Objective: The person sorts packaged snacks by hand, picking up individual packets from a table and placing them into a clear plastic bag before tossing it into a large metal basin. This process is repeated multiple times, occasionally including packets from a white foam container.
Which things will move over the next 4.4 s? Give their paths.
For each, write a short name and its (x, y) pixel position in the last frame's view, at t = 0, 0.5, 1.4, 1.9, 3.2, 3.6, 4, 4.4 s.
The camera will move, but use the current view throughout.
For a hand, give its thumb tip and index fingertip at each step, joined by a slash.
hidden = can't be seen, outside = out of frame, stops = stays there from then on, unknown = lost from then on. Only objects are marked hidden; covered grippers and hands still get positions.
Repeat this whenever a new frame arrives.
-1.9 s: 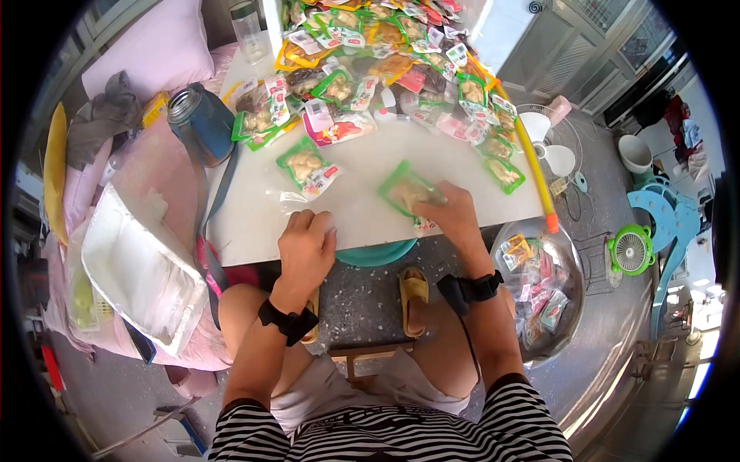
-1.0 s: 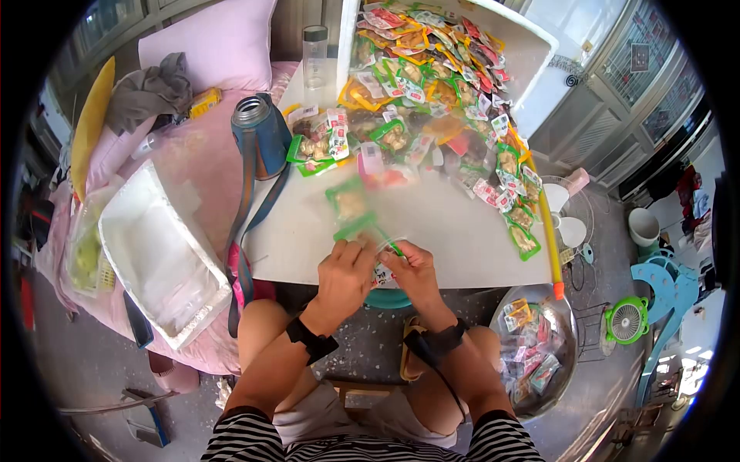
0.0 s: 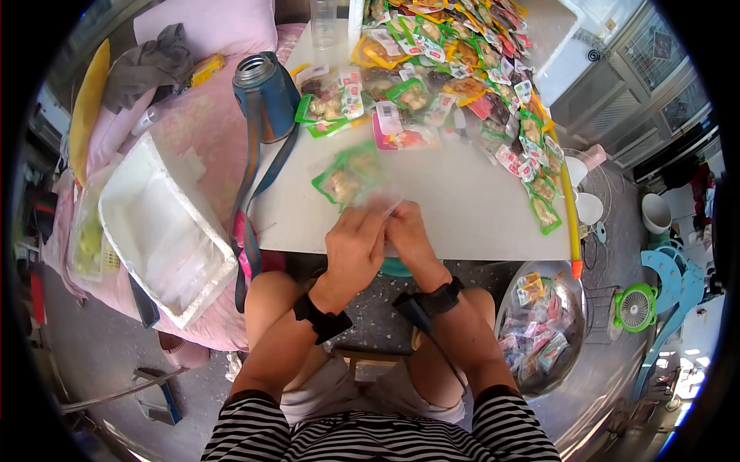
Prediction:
clear plastic bag with green snack packets: (353, 182) (360, 179) (378, 192) (373, 193) (353, 188) (352, 189) (342, 186) (337, 185)
green snack packet: (361, 173) (373, 172) (377, 177) (376, 177) (361, 172) hidden hidden hidden
green snack packet: (542, 187) (542, 187) (543, 191) (538, 190) (421, 233) (383, 196) (355, 180) (338, 177)
left hand: (379, 226)/(383, 214) (374, 215)/(380, 205) (375, 220)/(379, 205) (385, 228)/(390, 215) (385, 231)/(389, 223) (386, 239)/(392, 227) (379, 231)/(384, 217) (377, 227)/(380, 214)
right hand: (376, 216)/(368, 212) (374, 226)/(367, 231) (547, 210)/(564, 199) (534, 195)/(533, 185) (437, 231)/(429, 220) (405, 213)/(395, 204) (391, 217)/(381, 216) (383, 213)/(373, 203)

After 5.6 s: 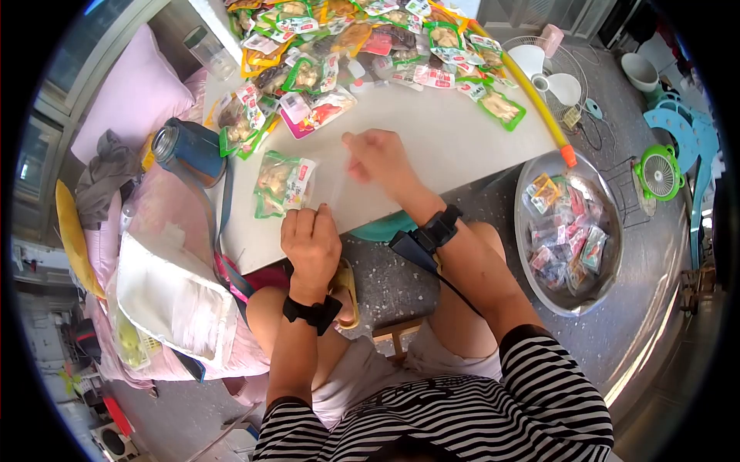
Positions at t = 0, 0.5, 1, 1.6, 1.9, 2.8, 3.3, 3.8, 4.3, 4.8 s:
clear plastic bag with green snack packets: (291, 186) (317, 189) (321, 192) (317, 190) (330, 188) (576, 206) (549, 216) hidden hidden hidden
green snack packet: (284, 184) (310, 184) (314, 190) (302, 186) (315, 185) hidden hidden hidden hidden hidden
left hand: (325, 216)/(325, 209) (333, 213)/(338, 208) (342, 220)/(348, 215) (312, 212)/(302, 198) (277, 204)/(275, 192) (305, 201)/(305, 195) (306, 203)/(306, 196) (305, 209)/(303, 205) (156, 291)/(146, 280) (158, 317)/(158, 319)
right hand: (344, 140)/(349, 157) (344, 180)/(347, 194) (350, 159)/(350, 177) (356, 178)/(349, 186) (358, 171)/(351, 177) (583, 212)/(585, 204) (548, 236)/(542, 234) (372, 108)/(347, 110) (336, 174)/(336, 178) (341, 177)/(338, 180)

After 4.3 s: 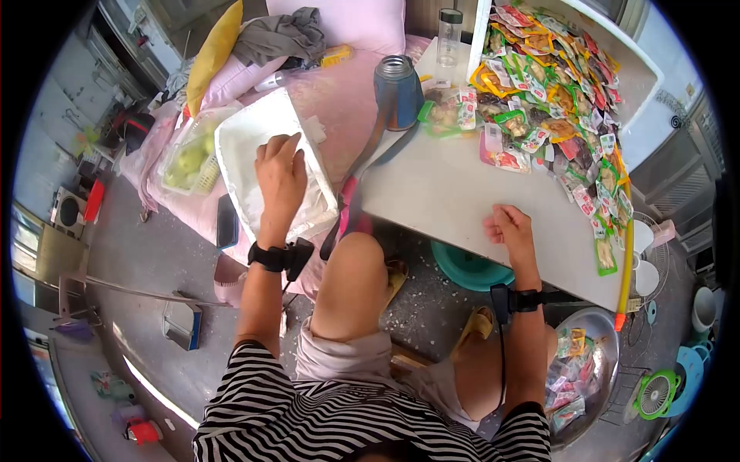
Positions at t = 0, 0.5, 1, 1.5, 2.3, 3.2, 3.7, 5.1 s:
clear plastic bag: hidden (259, 189) (475, 200) (474, 193) (457, 177) (456, 183) (463, 185) (462, 176)
green snack packet: (515, 125) (515, 125) (515, 125) (515, 125) (515, 125) (522, 234) (500, 234) (454, 174)
left hand: (298, 154)/(300, 138) (253, 172)/(252, 173) (470, 203)/(473, 200) (450, 185)/(457, 173) (470, 221)/(467, 217) (476, 222)/(472, 217) (474, 225)/(482, 216) (473, 213)/(479, 202)
right hand: (497, 208)/(490, 210) (497, 213)/(490, 213) (502, 208)/(490, 216) (492, 216)/(490, 227) (535, 166)/(533, 158) (541, 230)/(540, 227) (521, 228)/(518, 222) (474, 213)/(465, 213)

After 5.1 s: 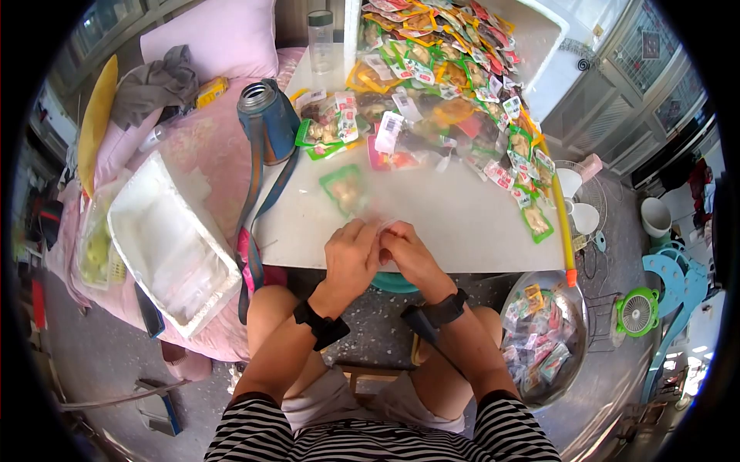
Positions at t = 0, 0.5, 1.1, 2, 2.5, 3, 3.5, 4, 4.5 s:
clear plastic bag: (353, 199) (344, 185) (351, 193) (363, 195) (362, 193) (358, 195) (358, 195) (351, 198) (341, 196)
green snack packet: (348, 193) (336, 180) (343, 187) (369, 187) (369, 188) (361, 189) (357, 191) (338, 180) (337, 177)
green snack packet: (327, 126) (327, 126) (327, 126) (446, 239) (432, 244) (440, 255) (416, 220) (356, 201) (338, 197)
left hand: (376, 237)/(378, 224) (367, 232)/(369, 222) (372, 244)/(371, 240) (378, 240)/(376, 235) (379, 240)/(375, 237) (379, 236)/(381, 229) (383, 239)/(392, 223) (378, 236)/(385, 219) (370, 231)/(376, 220)
right hand: (378, 234)/(367, 236) (405, 225)/(396, 230) (357, 156)/(357, 142) (447, 260)/(474, 239) (464, 237)/(485, 223) (454, 252)/(452, 250) (424, 223)/(423, 218) (384, 231)/(374, 230) (369, 224)/(361, 224)

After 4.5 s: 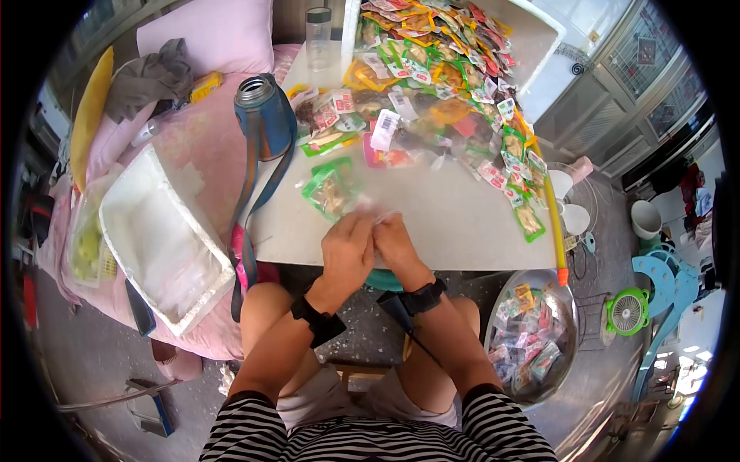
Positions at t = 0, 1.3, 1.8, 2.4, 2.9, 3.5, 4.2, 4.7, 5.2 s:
green snack packet: (333, 194) (326, 192) (325, 193) (327, 194) (325, 195) (316, 194) (308, 192) (316, 194) (317, 189)
green snack packet: (513, 144) (513, 144) (498, 178) (433, 221) (420, 247) (389, 230) (344, 196) (344, 185) (346, 187)
left hand: (367, 228)/(373, 216) (360, 231)/(363, 223) (362, 231)/(360, 231) (364, 232)/(364, 224) (363, 227)/(362, 219) (356, 225)/(359, 208) (359, 226)/(367, 208) (362, 236)/(371, 214) (368, 246)/(369, 215)
right hand: (365, 221)/(356, 221) (512, 189)/(519, 183) (495, 202)/(488, 192) (439, 231)/(467, 214) (442, 243)/(441, 236) (401, 230)/(398, 216) (372, 214)/(369, 204) (368, 207)/(363, 210) (383, 199)/(391, 190)

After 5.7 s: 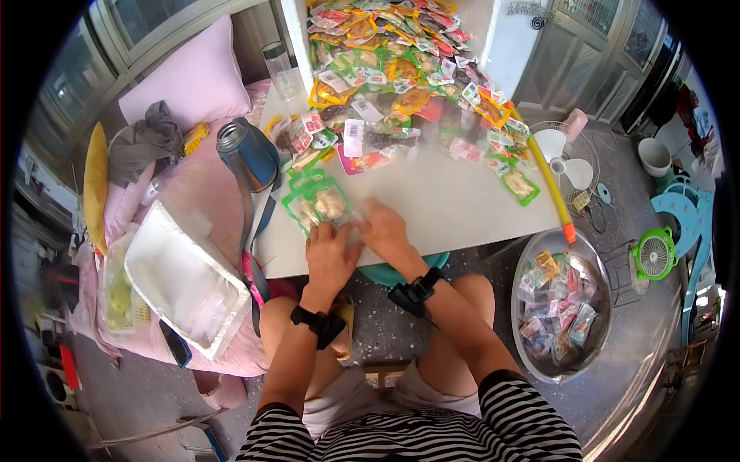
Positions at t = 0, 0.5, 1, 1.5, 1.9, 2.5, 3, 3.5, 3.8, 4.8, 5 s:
clear plastic bag: (323, 204) (363, 273) (408, 409) (450, 430) (459, 439) (489, 419) (574, 331) (537, 327) (540, 322) hidden hidden
green snack packet: (330, 203) (356, 288) (408, 430) (456, 438) hidden hidden hidden hidden hidden hidden hidden
left hand: (356, 248)/(352, 223) (337, 283)/(339, 278) (396, 408)/(400, 404) (431, 425)/(436, 424) (462, 429)/(466, 429) (483, 409)/(492, 400) (403, 379)/(403, 369) (323, 362)/(323, 355) (319, 364)/(319, 357) (178, 303)/(179, 305) (186, 304)/(184, 307)
right hand: (361, 220)/(368, 203) (399, 255)/(393, 242) (433, 419)/(434, 395) (470, 430)/(475, 427) (467, 437)/(475, 429) (512, 415)/(511, 411) (594, 320)/(586, 326) (538, 346)/(536, 350) (536, 347)/(531, 347) (493, 309)/(484, 299) (470, 326)/(462, 316)

